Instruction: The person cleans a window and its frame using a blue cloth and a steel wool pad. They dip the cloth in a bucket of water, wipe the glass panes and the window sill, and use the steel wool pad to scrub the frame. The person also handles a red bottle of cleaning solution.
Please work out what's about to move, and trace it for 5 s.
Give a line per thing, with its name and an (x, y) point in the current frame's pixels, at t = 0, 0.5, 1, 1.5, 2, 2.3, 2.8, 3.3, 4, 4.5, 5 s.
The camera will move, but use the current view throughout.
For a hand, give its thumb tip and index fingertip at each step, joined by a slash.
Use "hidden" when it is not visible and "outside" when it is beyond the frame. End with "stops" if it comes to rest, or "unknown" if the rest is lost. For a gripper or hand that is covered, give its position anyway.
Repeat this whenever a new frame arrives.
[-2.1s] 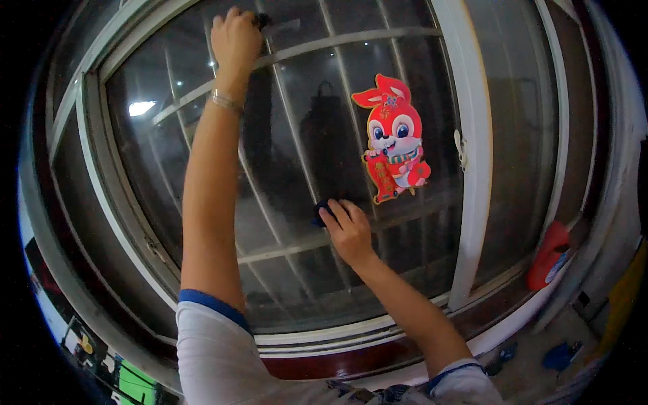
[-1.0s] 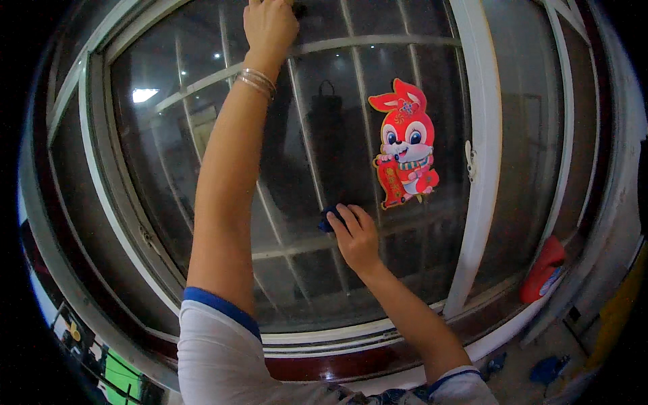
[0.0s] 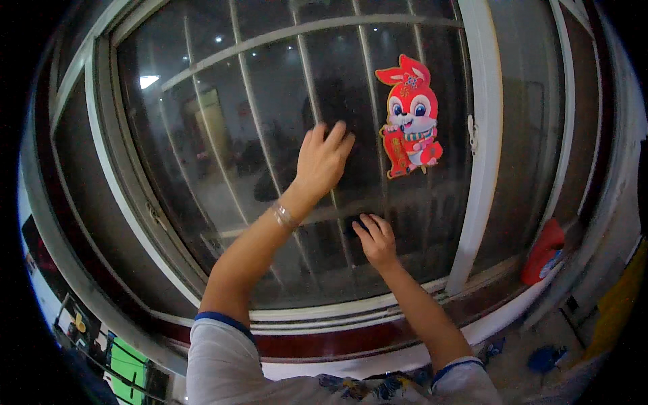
blue cloth: (358, 225) (329, 94) (391, 203) (418, 160) (419, 220) (392, 272) (374, 295) (374, 308) (381, 280) (387, 288) (356, 324)
steel wool pad: (332, 134) (282, 240) (314, 268) (361, 251) (348, 227) (330, 292) (315, 328) (353, 264) (393, 184) stops
red paper rabbit decoration: (409, 116) (409, 116) (409, 116) (405, 115) (389, 170) (361, 228) (335, 266) (330, 297) (347, 307) stops
left hand: (338, 150)/(347, 135) (279, 256)/(282, 243) (316, 280)/(314, 268) (371, 267)/(369, 253) (361, 244)/(358, 230) (338, 304)/(333, 292) (311, 331)/(314, 317) (345, 323)/(336, 316) (357, 311)/(354, 312) (359, 313)/(355, 323) (340, 330)/(347, 332)
right hand: (361, 233)/(356, 223) (337, 97)/(334, 89) (404, 197)/(409, 186) (427, 140)/(431, 143) (417, 193)/(417, 196) (393, 247)/(392, 247) (367, 276)/(368, 278) (360, 296)/(360, 299) (372, 270)/(372, 273) (381, 278)/(381, 280) (348, 317)/(349, 320)

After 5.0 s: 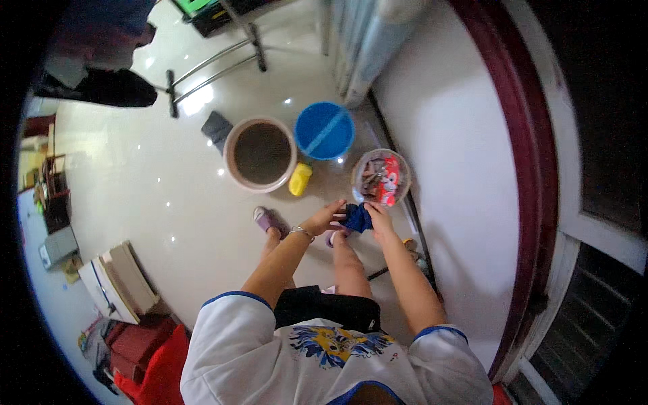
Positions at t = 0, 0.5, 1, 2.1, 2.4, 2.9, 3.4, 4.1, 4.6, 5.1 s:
blue cloth: (355, 218) (271, 178) (264, 171) (273, 171) (269, 162) (276, 171) (267, 165) (269, 168) (254, 167) (243, 168)
left hand: (342, 201)/(345, 203) (265, 182)/(262, 179) (264, 177)/(265, 174) (270, 172)/(266, 168) (268, 165)/(267, 163) (271, 174)/(273, 169) (259, 162)/(253, 157) (269, 168)/(268, 165) (258, 171)/(262, 165) (260, 180)/(255, 175)
right hand: (365, 204)/(362, 203) (272, 177)/(276, 169) (271, 178)/(275, 171) (279, 162)/(276, 168) (274, 161)/(270, 165) (278, 164)/(279, 167) (276, 165)/(281, 163) (268, 157)/(268, 162) (249, 157)/(250, 161) (241, 161)/(248, 167)

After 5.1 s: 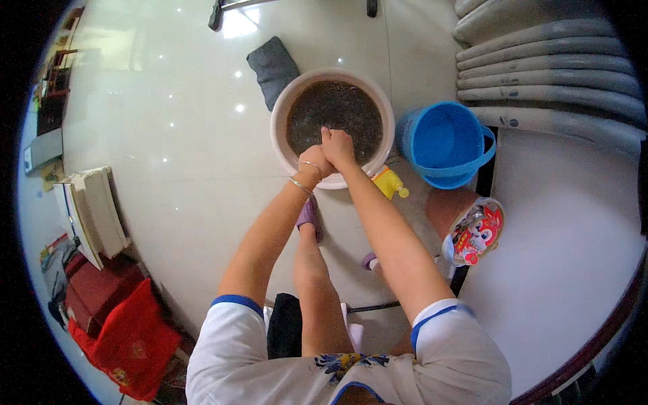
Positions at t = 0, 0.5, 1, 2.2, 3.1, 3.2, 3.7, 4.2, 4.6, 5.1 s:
blue cloth: (324, 142) (309, 142) (360, 142) hidden hidden hidden hidden hidden hidden hidden
left hand: (339, 166)/(331, 155) (319, 167)/(306, 153) (346, 199)/(340, 126) (546, 402)/(558, 394) unknown
right hand: (322, 127)/(325, 138) (308, 126)/(312, 126) (370, 166)/(343, 172) unknown

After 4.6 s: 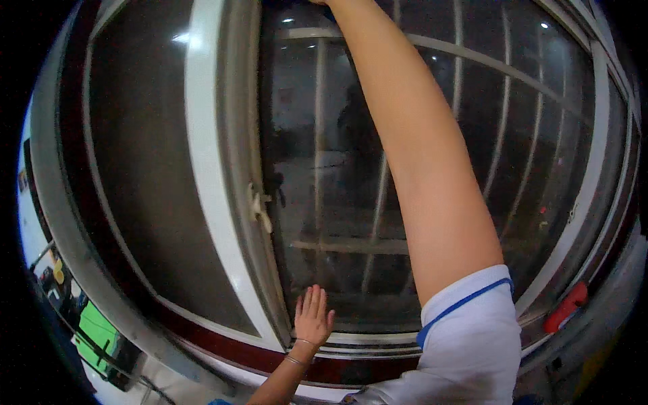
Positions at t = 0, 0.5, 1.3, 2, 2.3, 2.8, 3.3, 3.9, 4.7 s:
blue cloth: (441, 43) (536, 68) (309, 108) (520, 204) (419, 204) (291, 231) (419, 295) (387, 277) (450, 315)
left hand: (330, 313)/(321, 291) (323, 311)/(313, 291) (325, 310)/(313, 289) (321, 364)/(315, 348) (314, 370)/(306, 354) (296, 376)/(285, 361) (308, 385)/(303, 369) (317, 387)/(313, 372) (327, 368)/(328, 353)
right hand: outside (519, 33)/(525, 38) (286, 137)/(297, 131) (507, 199)/(513, 194) (391, 212)/(398, 202) (274, 244)/(274, 231) (416, 300)/(417, 293) (368, 283)/(372, 270) (446, 317)/(446, 312)

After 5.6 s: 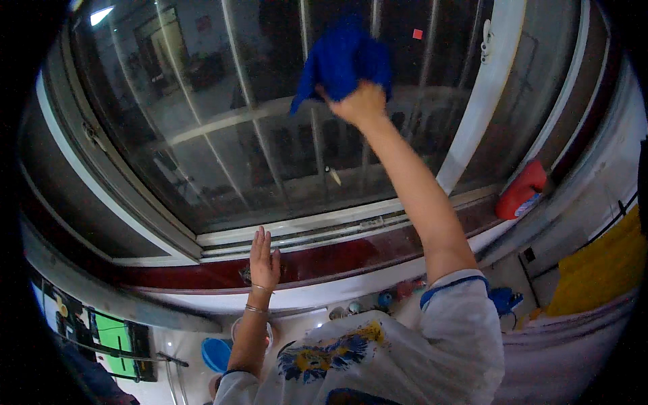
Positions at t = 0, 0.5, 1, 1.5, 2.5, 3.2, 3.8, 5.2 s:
blue cloth: (342, 63) (421, 41) (280, 49) (321, 149) (313, 144) (405, 132) outside hidden
left hand: (275, 253)/(268, 233) (250, 273)/(241, 256) (267, 258)/(260, 240) (267, 273)/(262, 255) (273, 258)/(270, 239) (309, 242)/(300, 224) (284, 185)/(266, 161) (290, 187)/(265, 162)
right hand: (323, 92)/(344, 73) (402, 46)/(413, 31) (274, 74)/(289, 66) (358, 128)/(366, 128) (317, 171)/(322, 165) (389, 146)/(393, 120) outside unknown

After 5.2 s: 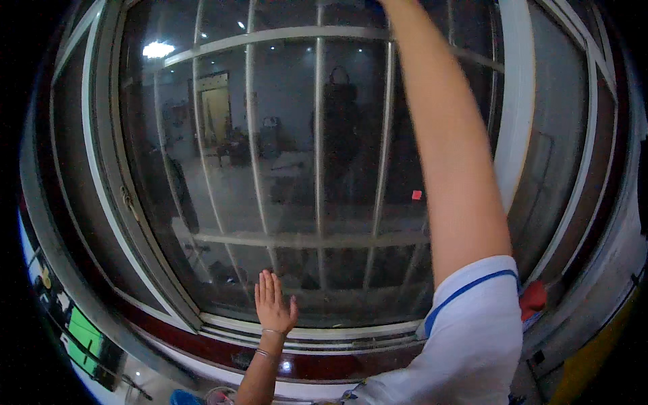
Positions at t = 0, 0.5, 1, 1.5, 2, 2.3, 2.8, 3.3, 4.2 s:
blue cloth: hidden (471, 75) (365, 269) (323, 308) (287, 250) (391, 284) (365, 315) (365, 296) (388, 323)
steel wool pad: (252, 364) (252, 364) (252, 364) (252, 364) (243, 364) (249, 372) (257, 381) (294, 361) (294, 361)
left hand: (293, 298)/(274, 273) (292, 295)/(275, 271) (289, 305)/(277, 282) (254, 353)/(237, 340) (254, 359)/(239, 350) (254, 364)/(239, 358) (263, 376)/(247, 369) (305, 359)/(291, 343) (319, 333)/(316, 333)
right hand: outside (466, 41)/(475, 40) (358, 285)/(371, 272) (320, 316)/(320, 312) (292, 265)/(293, 261) (386, 294)/(388, 285) (362, 321)/(362, 308) (360, 303)/(360, 290) (398, 329)/(396, 325)

